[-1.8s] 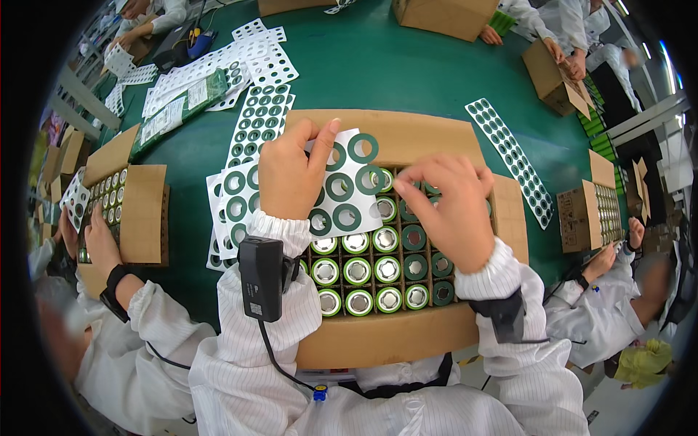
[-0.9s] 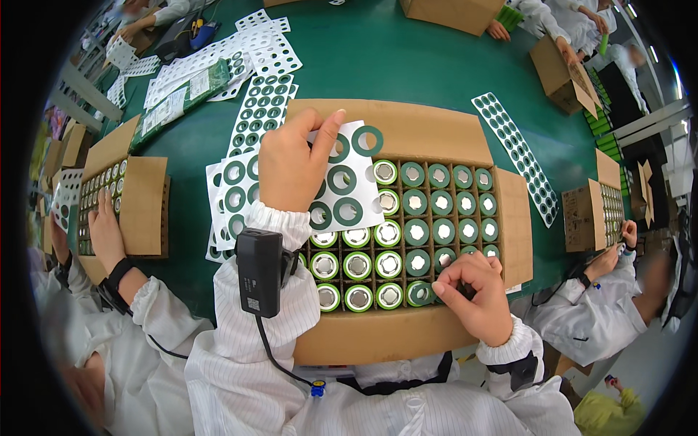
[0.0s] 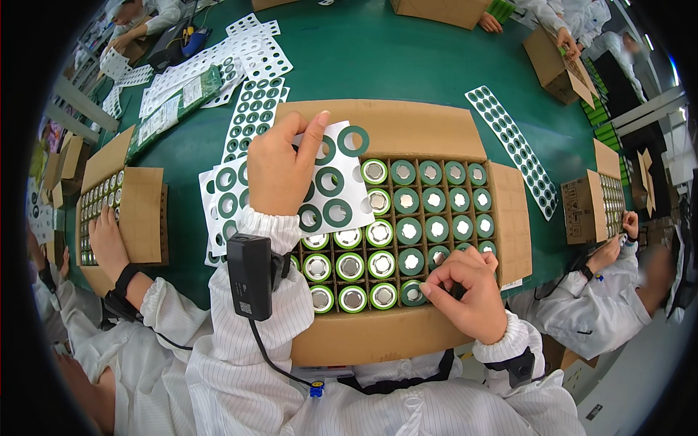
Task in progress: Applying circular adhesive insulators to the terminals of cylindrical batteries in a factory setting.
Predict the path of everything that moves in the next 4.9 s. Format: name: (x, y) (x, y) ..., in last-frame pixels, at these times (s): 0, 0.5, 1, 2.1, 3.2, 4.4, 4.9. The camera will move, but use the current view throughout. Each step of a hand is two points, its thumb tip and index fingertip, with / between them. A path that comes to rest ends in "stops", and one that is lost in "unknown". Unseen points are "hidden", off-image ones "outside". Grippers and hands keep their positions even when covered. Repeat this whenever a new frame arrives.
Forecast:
green insulator ring: (353, 141) (354, 141) (354, 141) (352, 141) (397, 207) (385, 295) (384, 296)
right hand: (427, 291)/(435, 292) (427, 291)/(436, 291) (427, 289)/(435, 290) (424, 286)/(433, 289) (401, 210)/(411, 212) (403, 292)/(409, 291) unknown

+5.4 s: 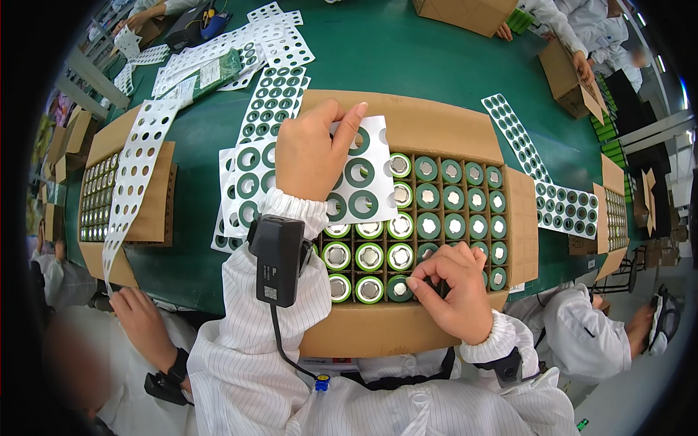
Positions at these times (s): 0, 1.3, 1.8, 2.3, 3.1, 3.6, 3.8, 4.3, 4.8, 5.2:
white sheet of green ring stickers: (311, 180) (316, 179) (306, 171) (300, 161) (265, 170) (292, 266) (288, 269) (245, 278) (273, 281) (293, 246)
open cardboard box of green batteries: (400, 226) (400, 226) (400, 226) (400, 226) (400, 226) (404, 223) (398, 226) (381, 236) (390, 241) (407, 227)
green insulator ring: (363, 205) (367, 204) (366, 195) (374, 188) (311, 187) hidden hidden hidden hidden hidden
green insulator ring: (359, 172) (363, 172) (362, 164) (370, 157) (287, 148) hidden hidden hidden hidden hidden
left hand: (363, 110)/(339, 133) (365, 110)/(343, 128) (356, 101)/(340, 114) (354, 86)/(347, 88) (251, 92)/(243, 123) (268, 212)/(281, 194) (266, 220)/(282, 203) (234, 252)/(252, 231) (255, 228)/(279, 210) (249, 171)/(253, 191)
right hand: (416, 284)/(423, 284) (419, 280)/(424, 283) (378, 184)/(396, 152) (377, 159)/(372, 148) (387, 206)/(382, 179) (498, 234)/(513, 198) (504, 229)/(511, 203) (497, 240)/(498, 219) (504, 242)/(507, 225) (502, 224)/(514, 203)

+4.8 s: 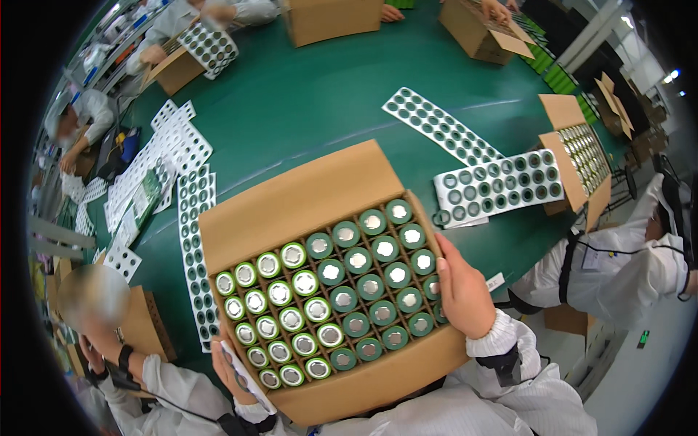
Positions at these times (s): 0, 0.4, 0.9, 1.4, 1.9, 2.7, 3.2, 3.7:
white sheet of green ring stickers: (244, 376) (238, 352) (247, 292) (242, 275) (230, 214) (192, 178) (195, 222) (215, 210)
open cardboard box of green batteries: (330, 303) (340, 295) (349, 280) stops
left hand: (211, 342)/(225, 317) (176, 316)/(190, 324) (222, 227)/(217, 244) (218, 225)/(212, 229) (225, 244)/(205, 229) (234, 227)/(236, 212) (238, 234)/(238, 218) (263, 227)/(246, 203)
right hand: (440, 265)/(440, 241) (420, 258)/(428, 227) (249, 250)/(261, 234) (253, 266)/(260, 249) (258, 214)/(268, 207) (255, 194)/(251, 180) (252, 219)/(251, 214) (266, 211)/(267, 208)

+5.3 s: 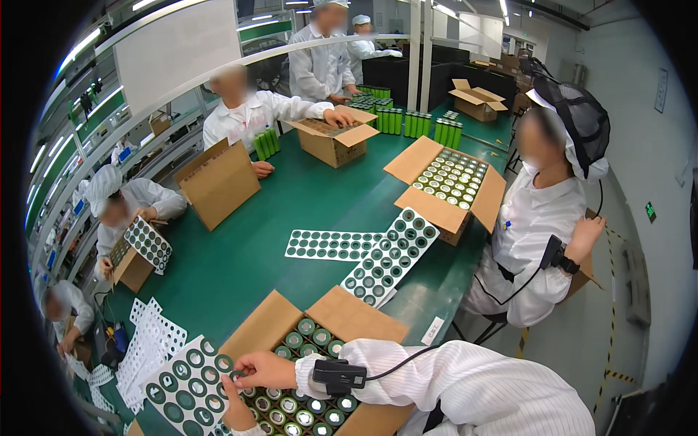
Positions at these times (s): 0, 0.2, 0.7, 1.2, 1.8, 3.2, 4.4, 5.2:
green insulator ring: (238, 377) (236, 377) (232, 377) (234, 378) (236, 377) (238, 378) (235, 382) (265, 369)
right hand: (237, 384)/(237, 378) (235, 385)/(235, 377) (234, 387)/(232, 376) (235, 387)/(236, 377) (235, 386)/(233, 376) (237, 386)/(236, 377) (237, 376)/(238, 373) (263, 360)/(267, 358)

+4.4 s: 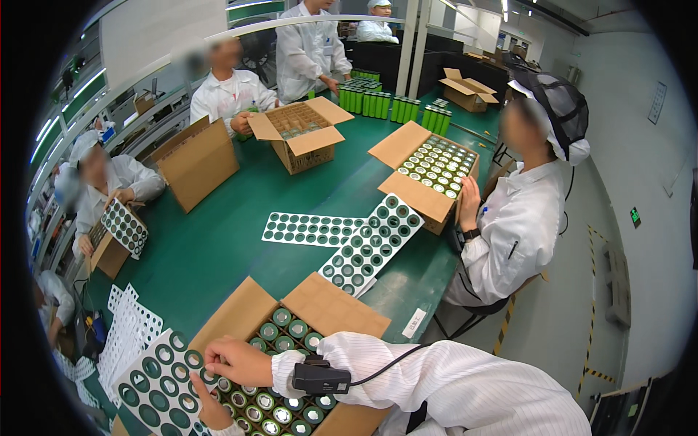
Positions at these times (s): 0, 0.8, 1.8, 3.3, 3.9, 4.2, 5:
green insulator ring: (209, 374) (245, 357) (251, 358) stops
right hand: (211, 368)/(213, 364) (238, 351)/(243, 348) (245, 354)/(248, 349) stops

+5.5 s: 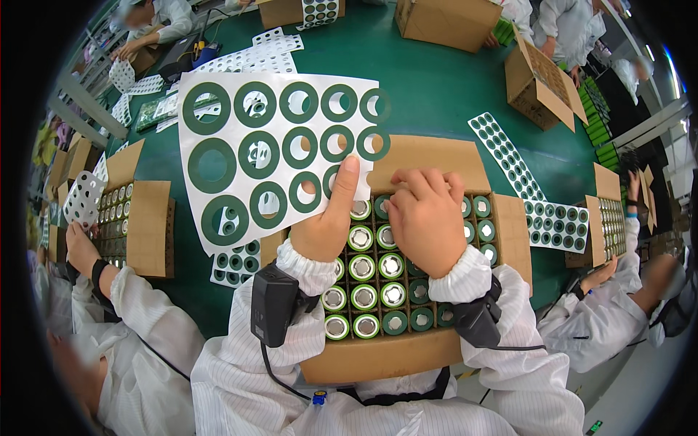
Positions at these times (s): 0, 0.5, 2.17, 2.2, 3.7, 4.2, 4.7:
white sheet of green ring stickers: (279, 152) (290, 151) (314, 130) (315, 130) (304, 134) stops
green insulator ring: (373, 143) (375, 146) (392, 232) stops
right hand: (393, 205)/(401, 203) (392, 213)/(403, 199) (407, 231)/(412, 227) (407, 231)/(411, 227) (405, 234)/(412, 234) stops

